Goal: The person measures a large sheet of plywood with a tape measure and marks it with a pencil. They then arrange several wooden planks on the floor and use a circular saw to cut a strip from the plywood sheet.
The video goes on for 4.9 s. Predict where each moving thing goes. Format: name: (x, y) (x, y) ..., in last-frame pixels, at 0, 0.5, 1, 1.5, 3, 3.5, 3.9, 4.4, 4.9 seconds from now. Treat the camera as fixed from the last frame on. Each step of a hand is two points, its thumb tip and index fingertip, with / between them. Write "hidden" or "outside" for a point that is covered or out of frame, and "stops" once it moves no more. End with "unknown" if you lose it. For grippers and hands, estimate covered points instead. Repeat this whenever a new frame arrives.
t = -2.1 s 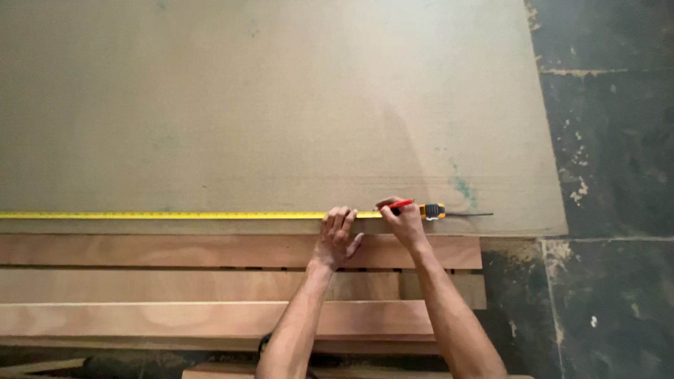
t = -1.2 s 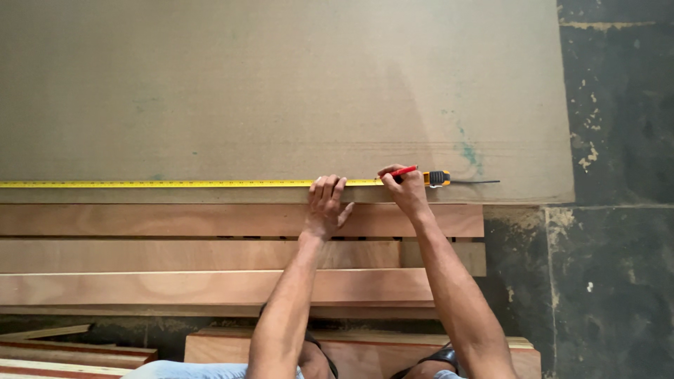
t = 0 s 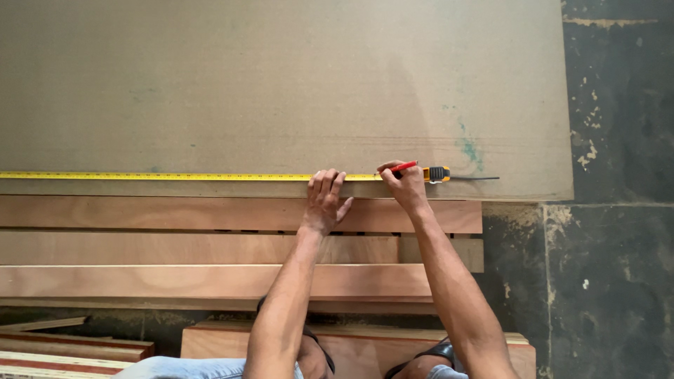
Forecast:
red pencil: (399, 167) (400, 168) (400, 168) (399, 168) (400, 168) (402, 168) (402, 166) (414, 164) (411, 165)
right hand: (385, 170)/(381, 169) (386, 169)/(382, 167) (386, 169)/(382, 166) (386, 170)/(382, 167) (386, 168)/(382, 164) (389, 166)/(384, 163) (388, 165)/(385, 163) (400, 163)/(396, 160) (399, 163)/(394, 158)

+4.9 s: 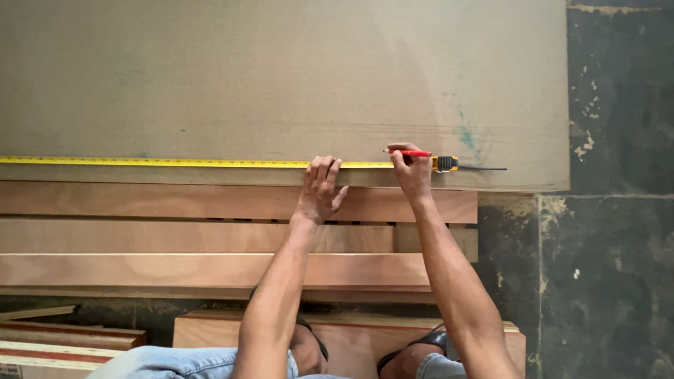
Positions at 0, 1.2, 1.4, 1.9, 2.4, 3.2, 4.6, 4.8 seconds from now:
yellow and black tape measure: (445, 163) (410, 162) (399, 171) (355, 175) outside hidden outside outside
red pencil: (409, 153) (436, 149) (418, 156) (361, 172) outside outside outside outside
left hand: (346, 190)/(339, 160) (256, 136)/(279, 131) (211, 158)/(223, 149) (248, 156)/(262, 151) outside outside outside outside
right hand: (395, 150)/(391, 146) (410, 157)/(413, 151) (398, 163)/(396, 158) (350, 180)/(346, 171) outside outside outside outside

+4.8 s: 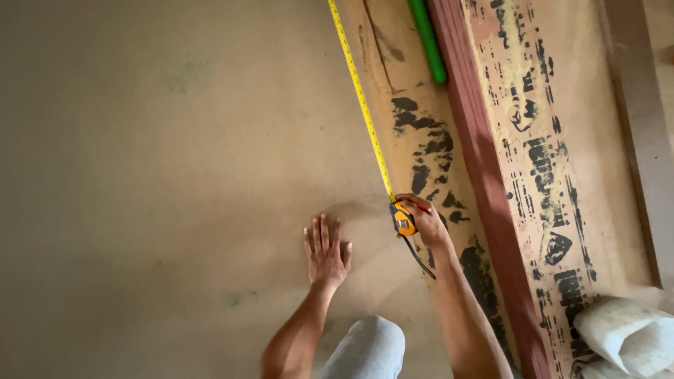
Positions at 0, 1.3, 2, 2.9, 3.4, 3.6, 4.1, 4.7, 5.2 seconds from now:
yellow and black tape measure: (403, 218) (421, 307) outside outside outside outside outside outside outside
red pencil: (421, 207) (433, 311) outside outside outside outside outside outside outside
left hand: (349, 245)/(336, 219) (348, 238)/(335, 218) outside outside outside outside outside outside outside
right hand: (405, 201)/(394, 200) (423, 307)/(419, 298) outside outside outside outside outside outside outside

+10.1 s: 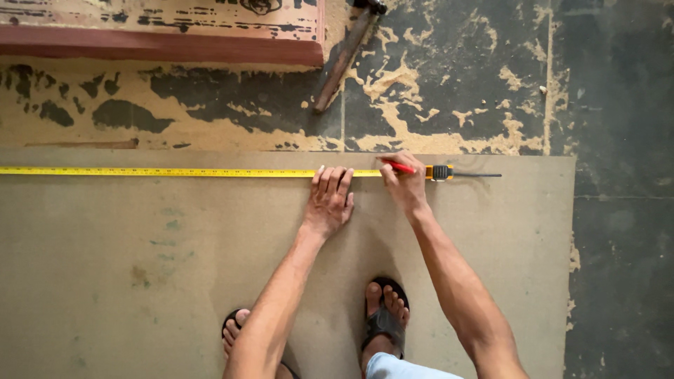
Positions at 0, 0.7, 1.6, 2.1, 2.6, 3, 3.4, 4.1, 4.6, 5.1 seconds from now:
yellow and black tape measure: (439, 173) (418, 177) (324, 178) (358, 160) (394, 99) stops
red pencil: (398, 165) (421, 179) (326, 179) (364, 160) (422, 84) (445, 85) (445, 85) hidden hidden hidden
left hand: (351, 197)/(350, 170) (352, 205)/(353, 179) (322, 218)/(321, 216) (323, 205)/(325, 205) (360, 152)/(355, 136) (369, 156)/(355, 134) (325, 265)/(370, 284) unknown
right hand: (389, 165)/(383, 160) (406, 182)/(414, 172) (308, 185)/(314, 175) (347, 161)/(354, 156) (413, 80)/(427, 73) (449, 116)/(460, 76) outside unknown

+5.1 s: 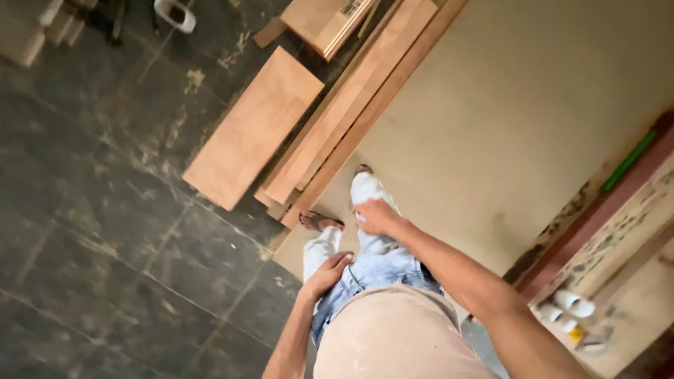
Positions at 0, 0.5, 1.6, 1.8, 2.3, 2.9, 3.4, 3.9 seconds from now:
left hand: (348, 258)/(350, 259) (251, 146)/(259, 147) (187, 104)/(198, 100) (187, 109)/(198, 104) (41, 96)/(46, 89) (92, 19)/(109, 28) outside/(232, 14) (277, 48)/(280, 54)
right hand: (358, 221)/(360, 215) (343, 176)/(345, 179) (205, 97)/(212, 104) (198, 106)/(197, 111) (13, 92)/(1, 90) (84, 24)/(74, 8) (221, 18)/(223, 3) (271, 56)/(278, 47)

